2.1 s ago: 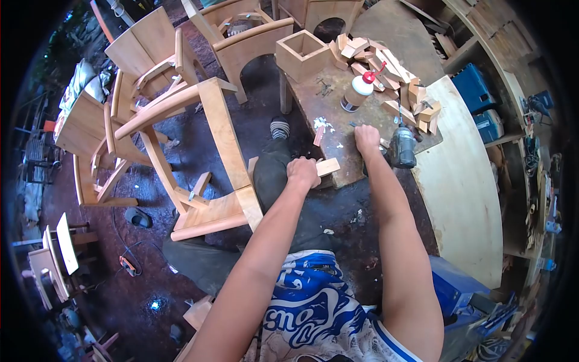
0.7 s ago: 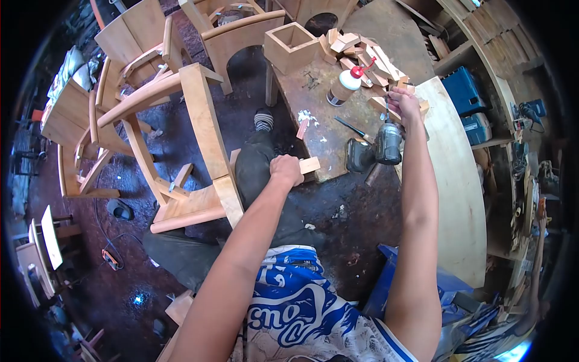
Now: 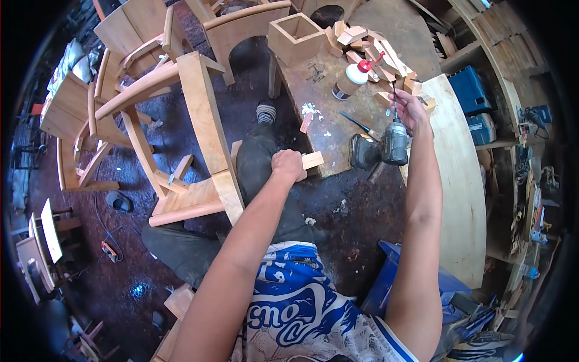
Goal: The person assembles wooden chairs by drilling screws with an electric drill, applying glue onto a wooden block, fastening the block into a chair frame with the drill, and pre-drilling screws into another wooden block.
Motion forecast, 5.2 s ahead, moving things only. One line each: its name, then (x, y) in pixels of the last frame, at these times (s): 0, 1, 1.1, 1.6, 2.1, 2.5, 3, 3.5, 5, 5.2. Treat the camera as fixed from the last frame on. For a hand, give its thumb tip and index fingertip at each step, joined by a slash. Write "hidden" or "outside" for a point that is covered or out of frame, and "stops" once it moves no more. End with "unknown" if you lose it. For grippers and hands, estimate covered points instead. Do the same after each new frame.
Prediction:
cordless drill: (385, 147) (393, 160) (395, 168) (377, 176) (372, 173) (371, 171) (368, 166) (363, 160) (351, 157) (350, 158)
small dark screw: (394, 89) hidden hidden (323, 158) (322, 159) (321, 159) (320, 158) (319, 158) stops
right hand: (397, 90)/(392, 91) (381, 160)/(387, 154) (388, 171)/(393, 163) (377, 187)/(375, 171) (373, 186)/(372, 171) (372, 185)/(370, 169) (372, 179)/(367, 161) (370, 171)/(363, 156) (362, 165)/(363, 155) (356, 172)/(359, 158)

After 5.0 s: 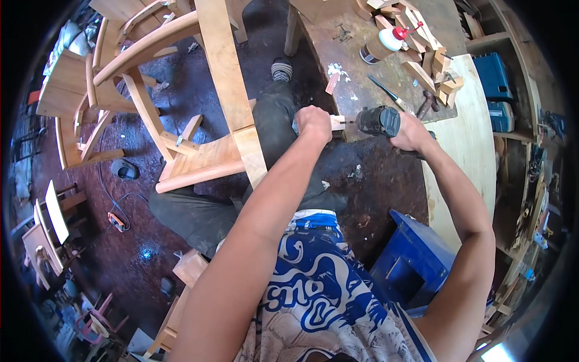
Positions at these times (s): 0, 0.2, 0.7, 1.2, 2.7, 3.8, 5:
angled wooden block: (336, 123) (335, 123) (335, 123) (335, 123) (317, 60) (291, 63) (332, 97)
cordless drill: (384, 125) (383, 126) (382, 125) (388, 122) (418, 118) stops
wood glue bottle with red cap: (383, 45) (383, 45) (383, 45) (383, 45) (383, 45) (411, 143) (539, 267)
left hand: (321, 133)/(319, 128) (321, 135)/(318, 128) (322, 135)/(318, 128) (320, 135)/(318, 128) (290, 51)/(325, 48) (271, 38)/(304, 35) (319, 68)/(352, 68)
right hand: (392, 134)/(393, 124) (386, 141)/(389, 127) (383, 141)/(387, 128) (388, 140)/(391, 123) (405, 64)/(365, 48) (443, 129)/(398, 118) (532, 290)/(551, 258)

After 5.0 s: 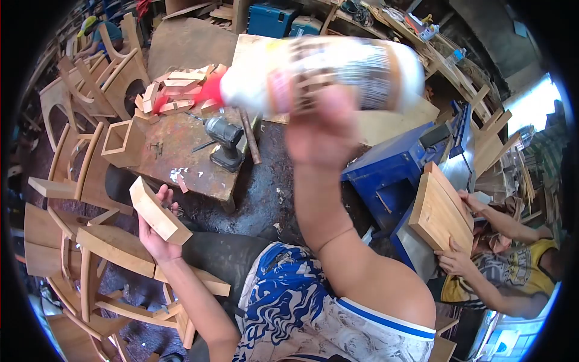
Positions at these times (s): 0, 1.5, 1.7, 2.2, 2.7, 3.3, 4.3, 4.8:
wood glue bottle with red cap: (317, 76) (131, 152) (128, 155) (133, 148) (133, 141) (145, 152) (170, 192) (147, 128)
left hand: (139, 211)/(149, 189) (150, 215)/(164, 194) (148, 216)/(165, 194) (150, 217)/(166, 195) (151, 217)/(159, 194) (142, 215)/(157, 195) (146, 215)/(161, 195) (134, 226)/(143, 206)
right hand: (330, 95)/(331, 43) (135, 145)/(127, 111) (133, 151)/(123, 114) (139, 138)/(127, 114) (140, 130)/(126, 111) (152, 144)/(131, 110) (201, 191)/(161, 150) (149, 108)/(139, 120)

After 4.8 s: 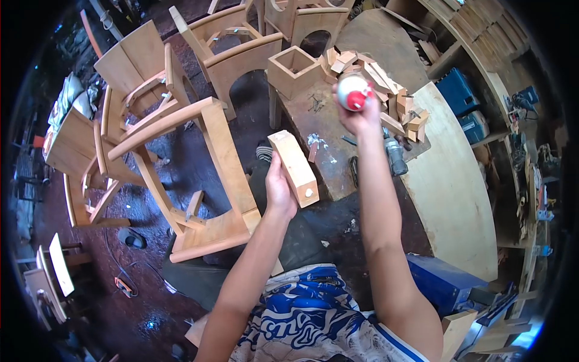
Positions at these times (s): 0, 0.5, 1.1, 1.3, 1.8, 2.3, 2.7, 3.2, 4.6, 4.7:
wood glue bottle with red cap: (353, 93) (348, 108) (345, 113) stops
flat pinkish glue spreader stick: (313, 152) (313, 152) (313, 152) (315, 153) (344, 177) (339, 191) (329, 188) (337, 182) (329, 178) (331, 183)
right hand: (367, 81)/(348, 78) (351, 112)/(338, 103) (309, 164)/(313, 158) (316, 157)/(317, 157) (354, 193)/(356, 184) (348, 195)/(354, 184) (339, 189)/(341, 179) (344, 183)/(345, 173) stops

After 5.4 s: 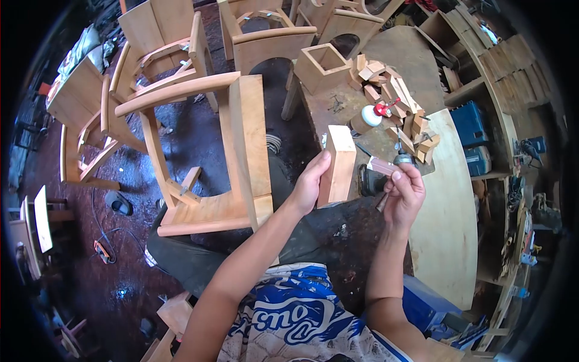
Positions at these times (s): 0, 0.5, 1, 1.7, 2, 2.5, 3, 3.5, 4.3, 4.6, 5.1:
angled wooden block: (337, 166) (349, 177) (350, 177) (352, 179) (353, 183) (349, 182) (350, 182) (352, 183) (350, 181) (352, 184) (353, 186)
flat pinkish glue spreader stick: (382, 167) (376, 158) (371, 166) (369, 165) (375, 159) (375, 170) (381, 165) (383, 157) (378, 169) (372, 173) (378, 162)
left hand: (325, 152)/(343, 147) (345, 177)/(349, 162) (346, 178)/(352, 164) (346, 178)/(353, 165) (347, 178)/(357, 165) (343, 174)/(357, 160) (344, 175)/(358, 159) (345, 177)/(360, 165) (341, 175)/(351, 165) (345, 178)/(357, 166) (345, 181)/(357, 170)
right hand: (396, 173)/(401, 164) (393, 159)/(393, 148) (384, 165)/(385, 155) (385, 166)/(386, 156) (393, 161)/(394, 149) (392, 171)/(395, 160) (399, 172)/(402, 162) (400, 167)/(402, 160) (392, 176)/(394, 168) (388, 178)/(391, 169) (394, 170)/(397, 162)

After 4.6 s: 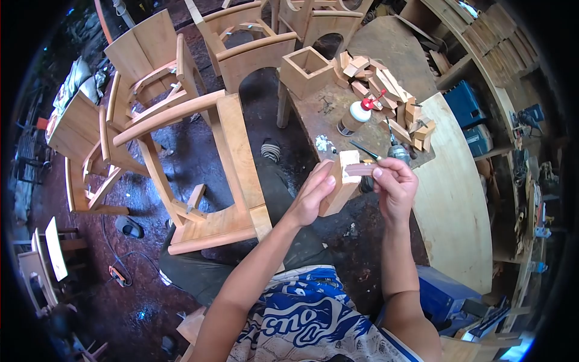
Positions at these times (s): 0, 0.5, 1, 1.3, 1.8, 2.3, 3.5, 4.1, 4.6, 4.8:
angled wooden block: (341, 183) (342, 184) (328, 171) (311, 165) (313, 161) (138, 259) (206, 201) (205, 199) (201, 229) (201, 241)
flat pinkish glue spreader stick: (361, 169) (367, 157) (368, 135) (335, 150) (308, 165) (201, 227) hidden hidden hidden hidden
left hand: (331, 178)/(345, 164) (333, 181)/(345, 168) (315, 167)/(328, 153) (291, 157)/(310, 145) (292, 156)/(317, 145) (125, 274)/(129, 242) (209, 203)/(202, 195) (198, 195)/(200, 193) (184, 225)/(196, 219) (187, 233)/(202, 227)
right hand: (377, 172)/(379, 163) (382, 162)/(384, 154) (382, 146)/(384, 140) (342, 156)/(344, 154) (334, 172)/(335, 165) outside (163, 348)/(173, 352) (212, 215)/(210, 212) (219, 245)/(186, 238) (214, 245)/(187, 240)

